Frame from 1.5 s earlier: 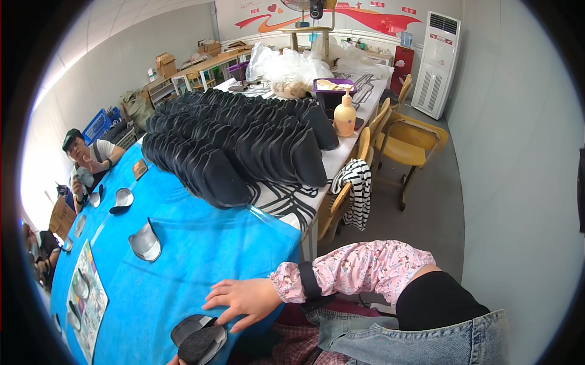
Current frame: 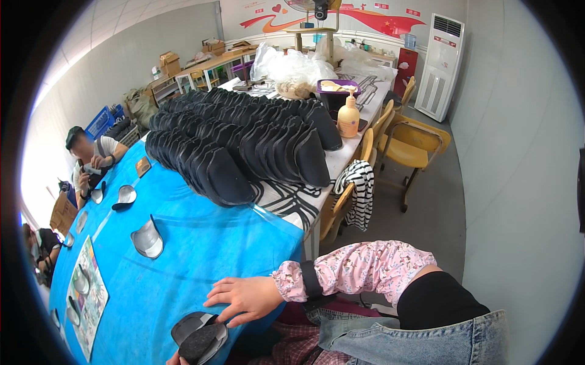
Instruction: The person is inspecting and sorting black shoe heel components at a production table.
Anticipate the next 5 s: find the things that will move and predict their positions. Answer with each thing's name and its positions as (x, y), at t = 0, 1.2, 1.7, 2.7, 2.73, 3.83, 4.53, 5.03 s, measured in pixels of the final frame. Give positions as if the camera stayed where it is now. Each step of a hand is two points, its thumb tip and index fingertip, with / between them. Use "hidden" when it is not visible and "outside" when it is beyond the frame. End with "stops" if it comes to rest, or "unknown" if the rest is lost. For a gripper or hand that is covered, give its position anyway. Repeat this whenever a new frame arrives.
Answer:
black shoe heel component with gray insert: (200, 339) (214, 334) outside outside outside outside (253, 363) (158, 269)
left hand: (178, 356)/(176, 350) (200, 349)/(192, 339) outside outside outside outside outside (139, 287)/(136, 282)
right hand: (235, 325)/(224, 319) (221, 317)/(214, 308) (213, 336)/(198, 335) (253, 344)/(231, 357) (253, 345)/(230, 359) (264, 356)/(258, 350) (237, 322)/(267, 302) (153, 214)/(143, 244)

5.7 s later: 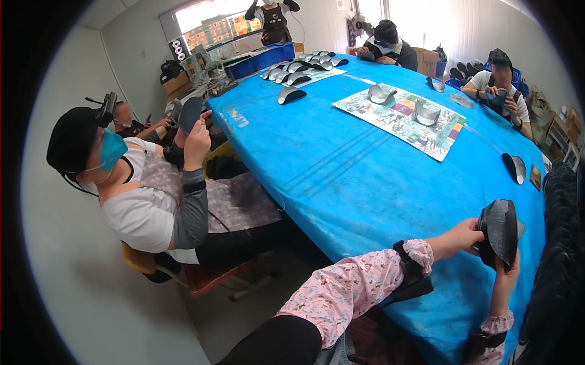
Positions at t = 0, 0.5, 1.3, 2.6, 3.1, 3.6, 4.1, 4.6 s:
black shoe heel component with gray insert: (499, 235) (491, 249) (495, 258) (494, 262) (482, 272) (478, 273) (473, 276) (475, 263)
left hand: (484, 236)/(489, 226) (485, 246)/(488, 218) (490, 244)/(489, 236) (493, 246)/(494, 237) (483, 249)/(487, 242) (486, 248)/(489, 244) (485, 250)/(479, 250) (485, 235)/(477, 236)
right hand: (500, 254)/(507, 238) (497, 262)/(501, 246) (502, 260)/(504, 249) (511, 262)/(513, 252) (500, 264)/(505, 258) (499, 263)/(495, 260) (497, 262)/(490, 262) (500, 258)/(489, 265)

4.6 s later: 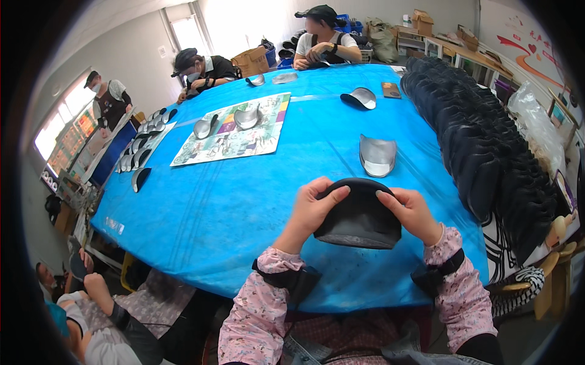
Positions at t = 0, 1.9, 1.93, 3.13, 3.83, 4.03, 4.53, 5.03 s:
black shoe heel component with gray insert: (358, 214) (367, 180) (367, 178) (375, 237) (427, 275) (506, 196) (479, 179) (481, 193)
left hand: (346, 187)/(342, 191) (336, 186)/(345, 194) (337, 186)/(345, 192) (360, 217)/(357, 206) (396, 236)/(397, 238) (399, 237)/(404, 230) (401, 269)/(405, 263) (369, 261)/(375, 250)
right hand: (381, 193)/(378, 204) (408, 166)/(394, 202) (410, 165)/(392, 199) (388, 218)/(390, 206) (461, 264)/(452, 247) (518, 213)/(523, 196) (475, 212)/(478, 195) (563, 239)/(565, 237)

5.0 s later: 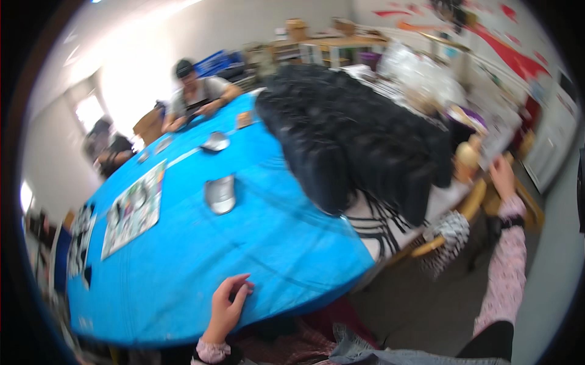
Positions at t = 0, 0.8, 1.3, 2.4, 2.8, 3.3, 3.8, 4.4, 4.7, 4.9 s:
smartphone in a dark red case: hidden hidden (465, 169) (377, 226) (369, 237) (374, 231) (373, 235) (374, 234) (369, 238) (369, 238)
left hand: (244, 287)/(247, 276) (247, 284)/(248, 272) (249, 285)/(251, 272) (247, 280)/(249, 271) (249, 283)/(250, 272) (259, 286)/(259, 276) stops
right hand: (489, 162)/(491, 158) (467, 170)/(464, 155) (471, 166)/(475, 142) (383, 252)/(402, 212) (397, 237)/(405, 216) (413, 240)/(412, 228) (393, 245)/(403, 235) (414, 240)/(410, 230) (412, 241)/(414, 235) (414, 241)/(417, 240)

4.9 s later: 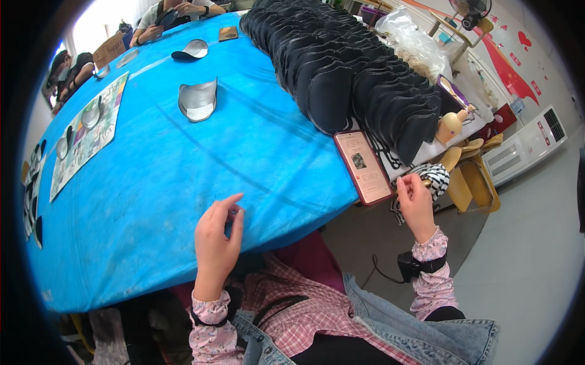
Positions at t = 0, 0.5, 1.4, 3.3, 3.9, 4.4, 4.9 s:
right hand: (400, 179)/(401, 179) (388, 210)/(390, 190) (393, 181)/(386, 184) (420, 164)/(396, 167) (435, 164)/(404, 170) (427, 175)/(403, 178) (394, 218)/(393, 203)

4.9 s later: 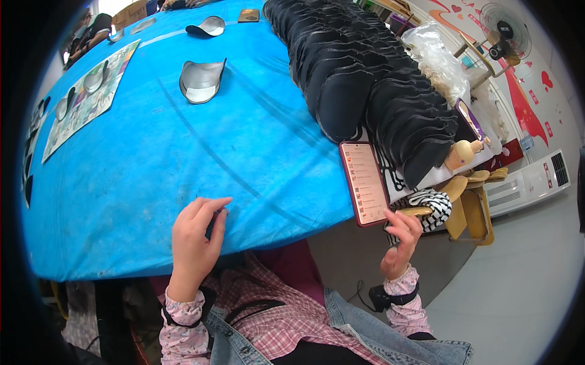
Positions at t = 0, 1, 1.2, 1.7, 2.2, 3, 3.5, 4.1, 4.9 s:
right hand: (389, 244)/(390, 227) (368, 196)/(377, 177) (383, 185)/(385, 173) (373, 183)/(378, 169) (377, 183)/(376, 171) (403, 189)/(395, 182) (402, 207)/(403, 195) (382, 223)/(399, 207) (365, 198)/(378, 178)

